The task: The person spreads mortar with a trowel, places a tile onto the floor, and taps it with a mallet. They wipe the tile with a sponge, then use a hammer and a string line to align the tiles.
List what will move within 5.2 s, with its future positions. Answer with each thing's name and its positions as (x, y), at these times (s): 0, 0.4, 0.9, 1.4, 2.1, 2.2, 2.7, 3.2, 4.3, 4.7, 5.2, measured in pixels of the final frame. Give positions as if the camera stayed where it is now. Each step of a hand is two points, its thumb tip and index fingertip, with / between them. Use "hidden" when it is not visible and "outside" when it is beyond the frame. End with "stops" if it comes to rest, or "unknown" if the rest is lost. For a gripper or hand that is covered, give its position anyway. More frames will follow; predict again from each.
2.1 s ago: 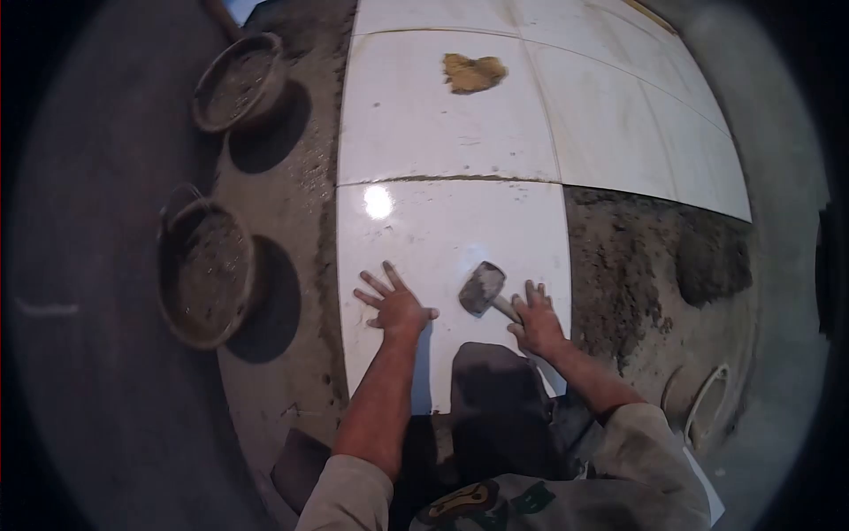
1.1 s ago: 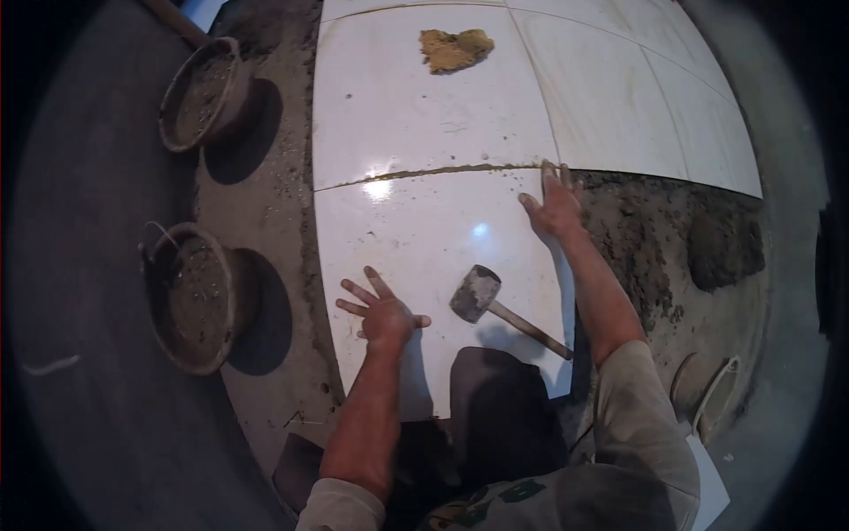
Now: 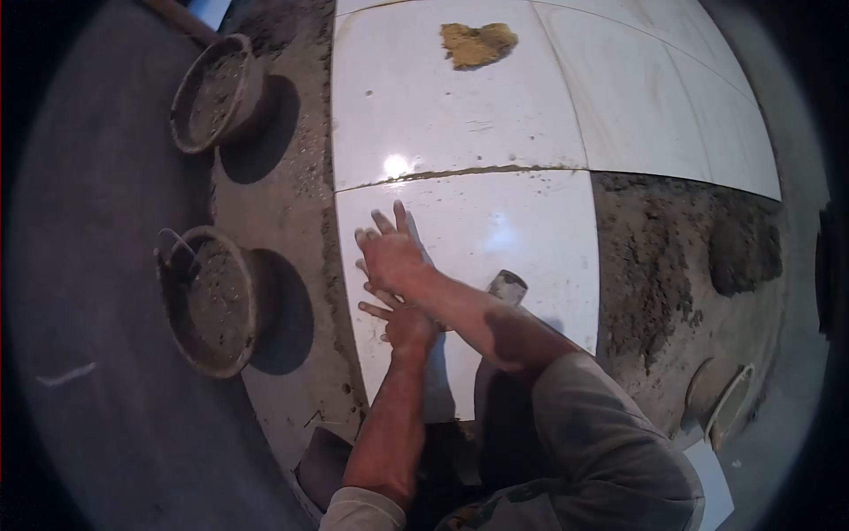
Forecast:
rubber mallet with wooden handle: (509, 289) (522, 312) (524, 308) (489, 237) (499, 227) (477, 225) (519, 231) (480, 235) (523, 287) (561, 329) (523, 290)
left hand: (450, 320)/(399, 274) (454, 327)/(388, 274) (461, 288)/(380, 272) stops
right hand: (365, 262)/(365, 230) (532, 333)/(547, 310) (534, 323)/(547, 314) (490, 249)/(496, 262) (496, 247)/(494, 255) (482, 252)/(489, 261) (530, 259)/(525, 274) (495, 256)/(504, 268) (530, 314)/(540, 316) (565, 349)/(569, 356) (534, 321)/(539, 323)

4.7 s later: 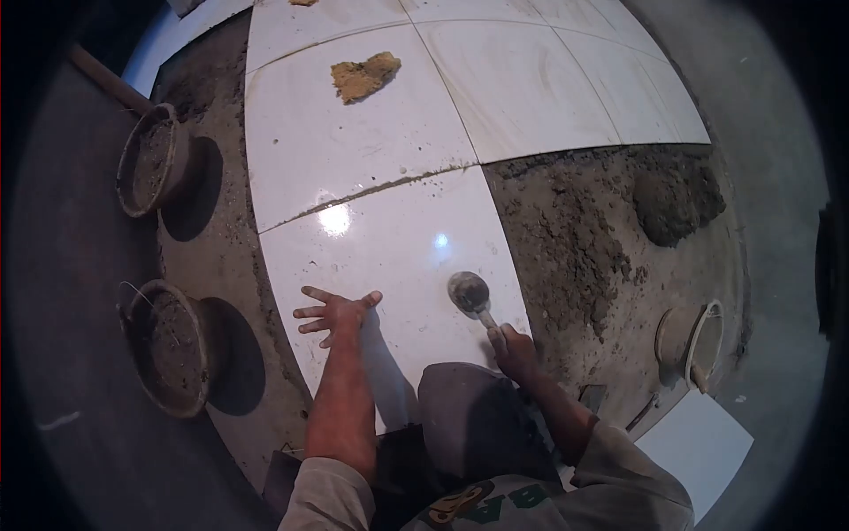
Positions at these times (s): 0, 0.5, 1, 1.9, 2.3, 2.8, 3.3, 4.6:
rubber mallet with wooden handle: (484, 316) (434, 285) (380, 255) (497, 301) (614, 387) (623, 393) (619, 395) (627, 390)
left hand: (379, 296)/(301, 293) (378, 296)/(302, 292) (378, 296)/(304, 294) (378, 297)/(302, 292) (377, 295)/(302, 292) (369, 293)/(301, 289) (361, 285)/(321, 294) (377, 295)/(304, 293)
right hand: (490, 332)/(500, 339) (446, 310)/(456, 313) (388, 272)/(402, 281) (507, 331)/(510, 332) (605, 403)/(605, 406) (614, 406)/(618, 412) (595, 430)/(606, 430) (521, 291)/(547, 258)

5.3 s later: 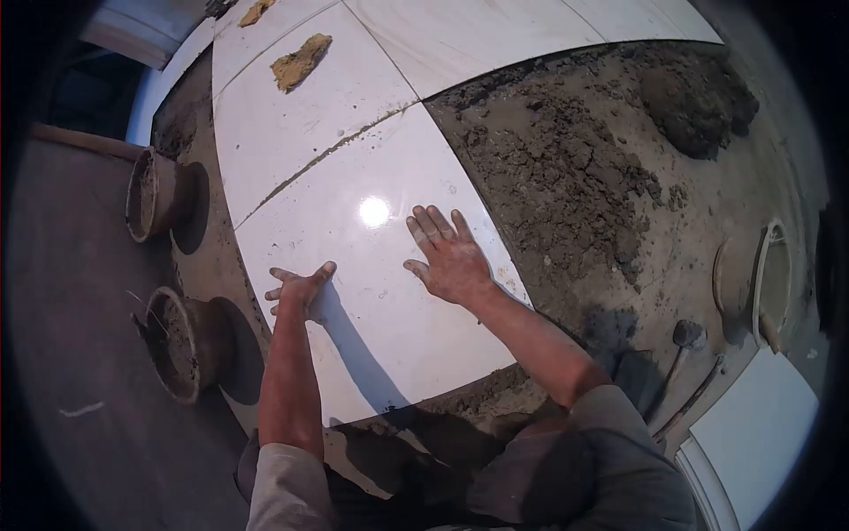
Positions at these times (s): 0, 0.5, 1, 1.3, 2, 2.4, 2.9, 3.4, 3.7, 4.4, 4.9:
worn yellow sponge: (300, 62) (300, 62) (300, 62) (300, 62) (300, 62) (300, 62) (300, 62) (300, 62) (300, 62) (296, 67) (393, 100)
right hand: (410, 263)/(413, 218) (409, 263)/(414, 219) (409, 262)/(414, 219) (411, 265)/(414, 223) (453, 309)/(458, 271) (508, 363)/(518, 314) (661, 467)/(670, 443) (522, 70)/(552, 66) (310, 110)/(348, 90) (305, 60)/(304, 51) (380, 125)/(397, 101)

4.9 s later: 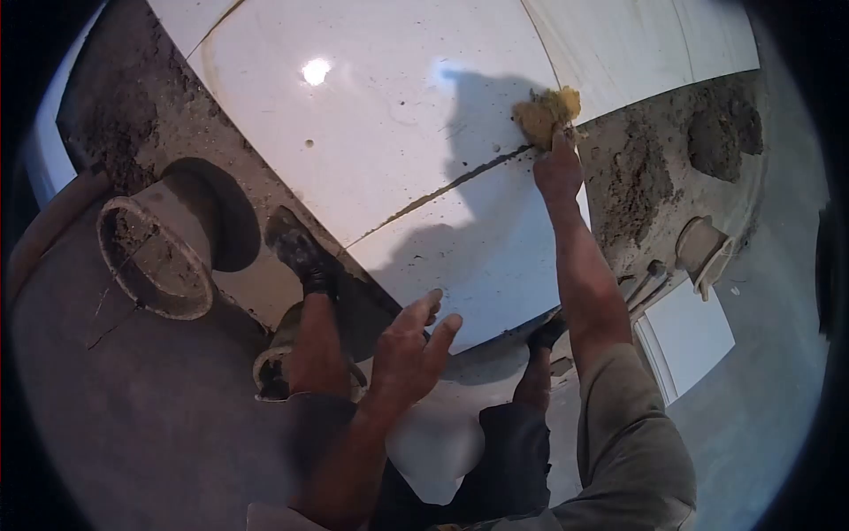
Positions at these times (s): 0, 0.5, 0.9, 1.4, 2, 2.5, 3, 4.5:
worn yellow sponge: (545, 115) (510, 140) (554, 144) (495, 174) (396, 227) (363, 250) (348, 272) (646, 220)
left hand: (456, 319)/(434, 295) (451, 323)/(430, 296) (458, 332)/(436, 304) (439, 320)/(423, 292) (404, 317)/(394, 286) (394, 317)/(388, 291) (410, 321)/(396, 293) (504, 325)/(481, 306)
right hand: (545, 158)/(557, 128) (509, 181)/(519, 134) (555, 159)/(559, 135) (494, 177)/(503, 167) (395, 236)/(404, 223) (362, 263)/(371, 244) (354, 295)/(359, 285) (667, 225)/(664, 216)

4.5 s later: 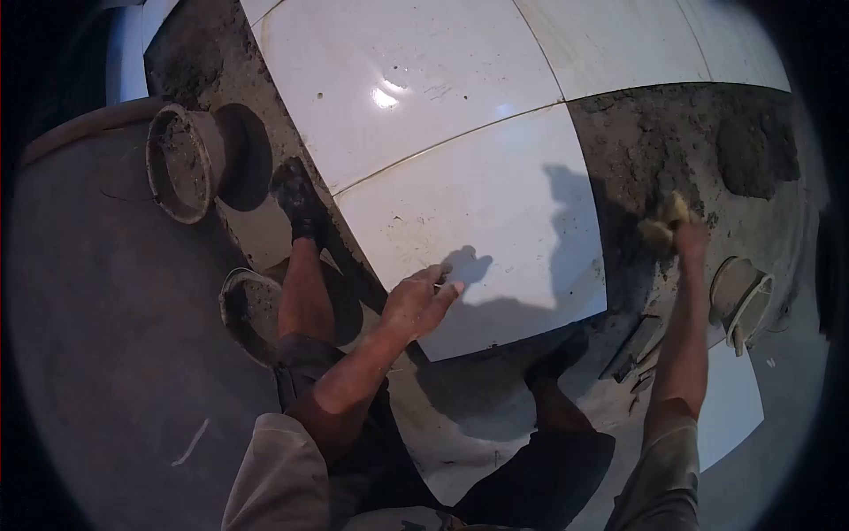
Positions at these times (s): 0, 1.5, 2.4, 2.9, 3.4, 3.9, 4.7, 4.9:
worn yellow sponge: (665, 220) (676, 516) (655, 320) (587, 104) (483, 77) (340, 227) (314, 255) (478, 288)
left hand: (457, 284)/(441, 266) outside/(695, 522) (544, 508)/(525, 480) (435, 451)/(433, 412) (375, 444)/(375, 412) (391, 451)/(392, 424) (361, 441)/(359, 416) (375, 424)/(373, 402)
right hand: (687, 223)/(686, 216) (667, 527)/(677, 504) (648, 339)/(654, 318) (581, 120)/(597, 114) (483, 97)/(498, 86) (356, 229)/(357, 210) (340, 265)/(337, 250) (485, 306)/(487, 286)

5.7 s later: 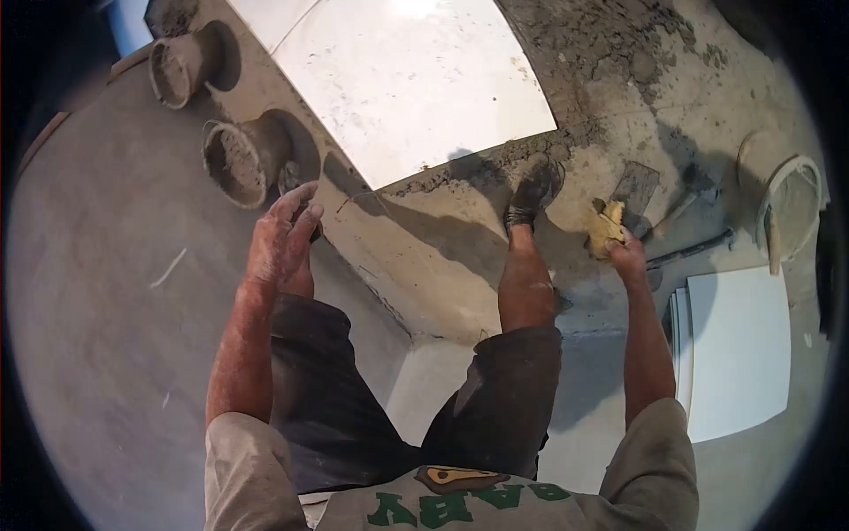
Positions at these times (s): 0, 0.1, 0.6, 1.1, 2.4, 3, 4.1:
worn yellow sponge: (606, 230) (615, 234) (590, 252) (573, 275) hidden hidden (411, 279)
left hand: (316, 207)/(309, 187) (294, 218)/(289, 195) (363, 252)/(358, 236) (369, 303)/(365, 296) (348, 211)/(338, 204) stops
right hand: (608, 240)/(613, 228) (614, 241)/(623, 229) (597, 266)/(602, 257) (578, 288)/(584, 280) (339, 212)/(340, 207) stops

